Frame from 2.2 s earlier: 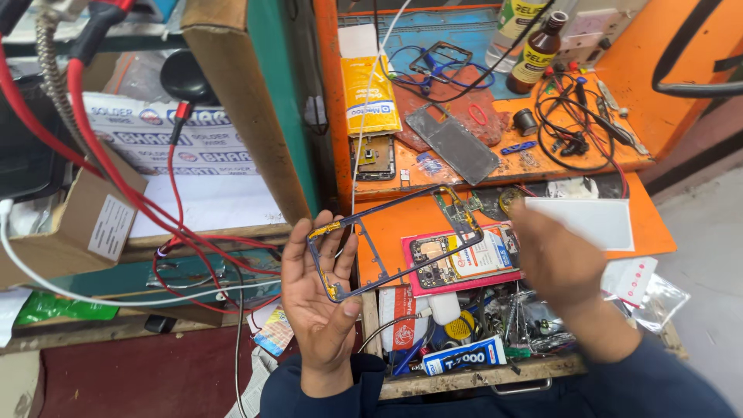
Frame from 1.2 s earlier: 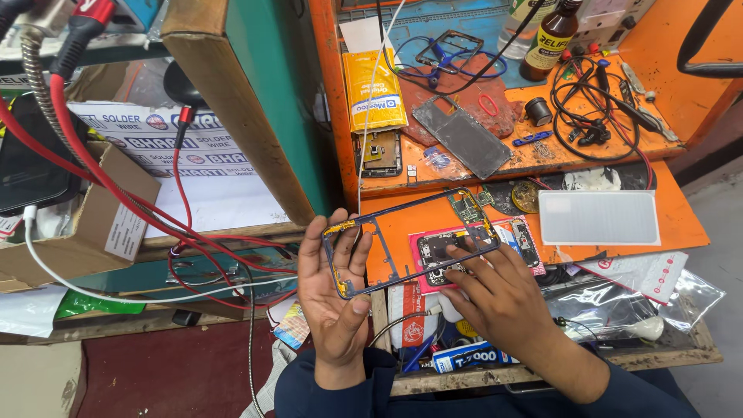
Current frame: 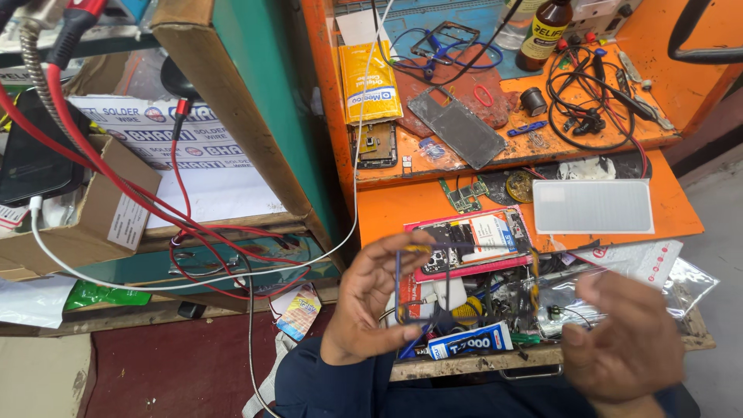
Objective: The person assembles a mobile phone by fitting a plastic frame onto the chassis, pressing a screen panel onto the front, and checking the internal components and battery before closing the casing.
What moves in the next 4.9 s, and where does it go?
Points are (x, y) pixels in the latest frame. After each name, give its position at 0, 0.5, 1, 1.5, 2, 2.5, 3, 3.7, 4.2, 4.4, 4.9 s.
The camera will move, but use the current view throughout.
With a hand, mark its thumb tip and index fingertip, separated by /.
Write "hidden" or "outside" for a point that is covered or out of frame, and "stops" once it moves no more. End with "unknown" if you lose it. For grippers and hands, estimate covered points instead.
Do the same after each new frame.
blue plastic phone frame: (464, 284) (487, 353) (492, 262) (469, 248) (473, 247) (471, 247) (465, 247) (463, 250) (460, 253) (458, 250) (459, 245)
left hand: (415, 330)/(408, 240) (407, 369)/(445, 286) (389, 287)/(386, 216) (440, 288)/(425, 227) (435, 283)/(426, 226) (435, 285)/(428, 230) (430, 289)/(445, 266) (424, 293)/(442, 266) (434, 292)/(436, 265) (427, 287)/(438, 266) (430, 283)/(437, 259)
right hand: (572, 316)/(596, 287) (546, 308)/(475, 345) (521, 304)/(506, 229) (498, 275)/(469, 215) (514, 279)/(498, 203) (512, 274)/(497, 215) (486, 306)/(478, 244) (480, 306)/(472, 242) (454, 290)/(442, 237) (450, 289)/(441, 239) (478, 260)/(439, 228)

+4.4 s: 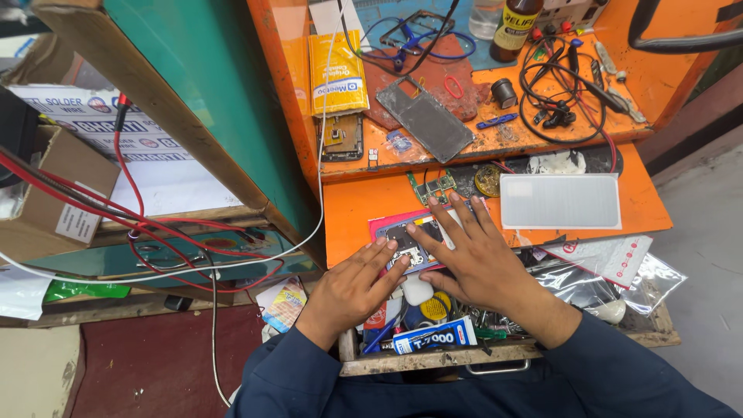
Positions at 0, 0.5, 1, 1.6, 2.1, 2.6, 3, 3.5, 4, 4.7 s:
blue plastic phone frame: (427, 240) (428, 235) (439, 282) (442, 334) (441, 381) outside outside outside outside outside
phone chassis with battery: (427, 240) (427, 238) (446, 294) (456, 347) (447, 388) outside outside outside outside outside
black phone screen panel: hidden hidden hidden (438, 347) (438, 390) outside outside outside outside outside
left hand: (395, 277)/(406, 257) (395, 273)/(403, 249) (421, 297)/(407, 269) (419, 347)/(419, 313) (388, 354)/(400, 341) (398, 377)/(415, 358) outside/(457, 410) outside outside outside
right hand: (419, 279)/(410, 228) (449, 251)/(409, 217) (463, 304)/(434, 274) (469, 368)/(442, 330) (402, 371)/(390, 355) (425, 361)/(413, 332) (464, 414)/(451, 382) outside outside outside

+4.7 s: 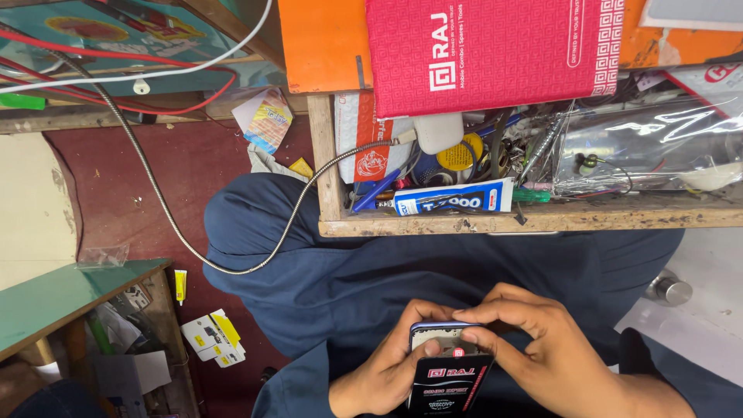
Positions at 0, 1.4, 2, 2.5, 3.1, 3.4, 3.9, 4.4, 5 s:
blue plastic phone frame: (445, 370) (440, 358) (439, 359) (442, 356) (438, 363) (438, 363) (436, 363) (427, 356) (417, 332)
phone chassis with battery: (445, 368) (440, 356) (439, 357) (442, 354) (438, 361) (438, 361) (436, 362) (427, 355) (416, 333)
black phone screen panel: (447, 388) (438, 373) (439, 373) (442, 372) (435, 383) (436, 384) (437, 383) (426, 372) (410, 337)
left hand: (432, 345)/(449, 326) (408, 341)/(412, 321) (405, 364)/(406, 340) (406, 369)/(409, 353) (406, 342)/(404, 333) (404, 345)/(404, 332) (412, 349)/(411, 335) (389, 335)/(395, 325) (452, 347)/(396, 274)
right hand: (473, 341)/(456, 320) (481, 349)/(466, 319) (476, 369)/(461, 335) (473, 376)/(456, 354) (474, 382)/(459, 359) (474, 384)/(458, 358) (478, 376)/(474, 351) (463, 368)/(455, 342) (454, 350)/(443, 308)

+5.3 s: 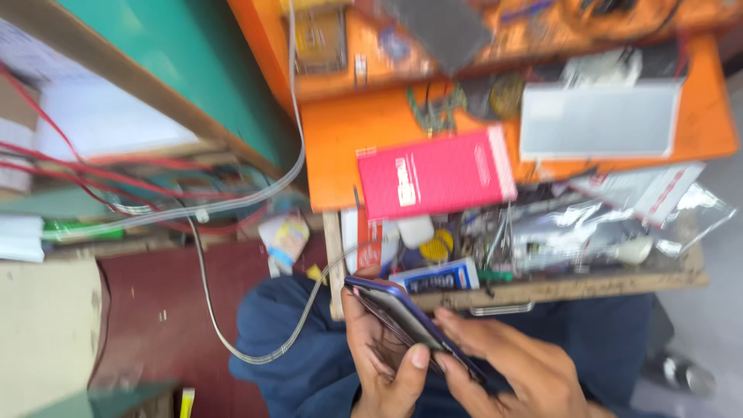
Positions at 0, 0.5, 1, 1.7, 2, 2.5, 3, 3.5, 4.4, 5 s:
blue plastic phone frame: (413, 319) (421, 256) (413, 241) (431, 237) (442, 237) (451, 239) (452, 238) (448, 233) (415, 221) (407, 223)
phone chassis with battery: (410, 322) (419, 260) (411, 244) (429, 240) (442, 239) (451, 239) (452, 238) (448, 233) (413, 226) (406, 226)
black phone screen panel: (398, 327) (411, 268) (404, 251) (420, 245) (433, 246) (437, 245) (434, 242) (434, 242) (405, 234) (400, 232)
left hand: (425, 346)/(371, 269) (451, 306)/(374, 183) (451, 269)/(382, 187) (463, 268)/(399, 191) (476, 268)/(420, 184) (482, 260)/(435, 182) (479, 252)/(433, 185) (484, 259)/(433, 191) (426, 233)/(377, 191) (425, 238)/(365, 193)
right hand: (446, 360)/(448, 316) (486, 307)/(491, 280) (477, 288)/(482, 267) (484, 279)/(485, 245) (492, 289)/(485, 241) (490, 279)/(507, 239) (498, 275)/(504, 232) (494, 255)/(507, 227) (482, 271)/(491, 241) (482, 272)/(483, 240)

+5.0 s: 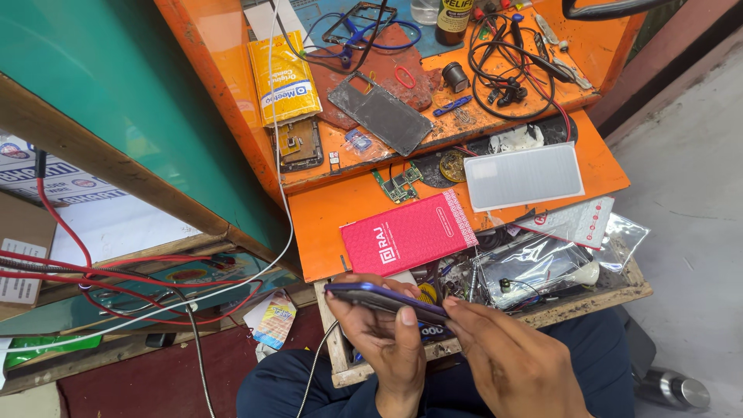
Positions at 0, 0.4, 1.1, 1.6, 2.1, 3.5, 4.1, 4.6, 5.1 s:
blue plastic phone frame: (391, 296) (383, 301) (385, 304) (375, 311) (369, 309) (372, 312) (383, 291) (374, 306) (375, 312)
phone chassis with battery: (391, 300) (383, 304) (385, 308) (375, 314) (369, 313) (372, 313) (383, 291) (374, 303) (376, 310)
black phone screen panel: (387, 305) (378, 310) (379, 316) (373, 321) (365, 321) (365, 327) (370, 313) (364, 333) (367, 342)
left hand: (409, 308)/(352, 275) (406, 310)/(335, 280) (363, 311)/(338, 278) (369, 319)/(329, 286) (372, 321)/(322, 289) (344, 329)/(323, 291) (345, 321)/(334, 260) (354, 304)/(337, 264) (356, 315)/(344, 267)
right hand: (462, 331)/(457, 302) (456, 326)/(447, 305) (466, 328)/(462, 307) (462, 332)/(451, 307) (453, 327)/(445, 304) (445, 318)/(446, 303) (446, 313)/(448, 294) (452, 323)/(446, 302) (453, 321)/(452, 308)

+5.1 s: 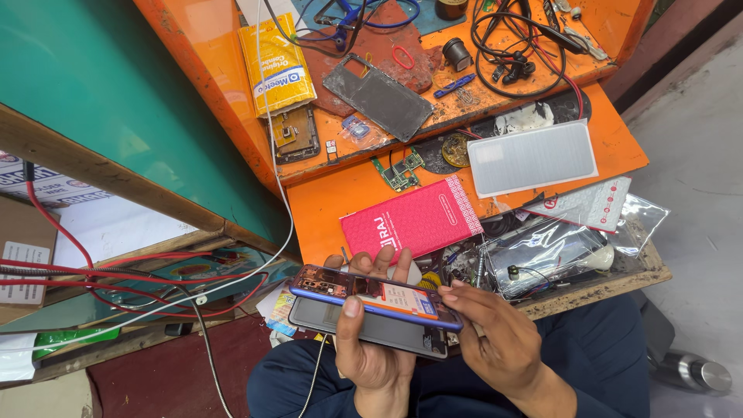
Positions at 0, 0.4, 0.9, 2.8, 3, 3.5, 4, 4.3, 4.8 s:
blue plastic phone frame: (376, 297) (370, 342) (377, 318) outside outside outside outside (378, 414) (403, 321)
phone chassis with battery: (376, 295) (370, 342) (377, 316) outside outside outside outside (380, 415) (405, 320)
black phone screen panel: (368, 327) (370, 339) (373, 356) hidden hidden hidden hidden hidden (386, 360)
left hand: (355, 301)/(343, 253) (342, 378)/(332, 276) (363, 339)/(338, 265) (406, 380)/outside (407, 361)/(376, 412) outside outside outside/(336, 409) (417, 362)/(383, 282)
right hand: (457, 304)/(455, 291) (479, 383)/(487, 377) (464, 342)/(478, 341) outside outside outside/(509, 403) outside/(491, 373) outside/(495, 369) (489, 411)/(478, 367)

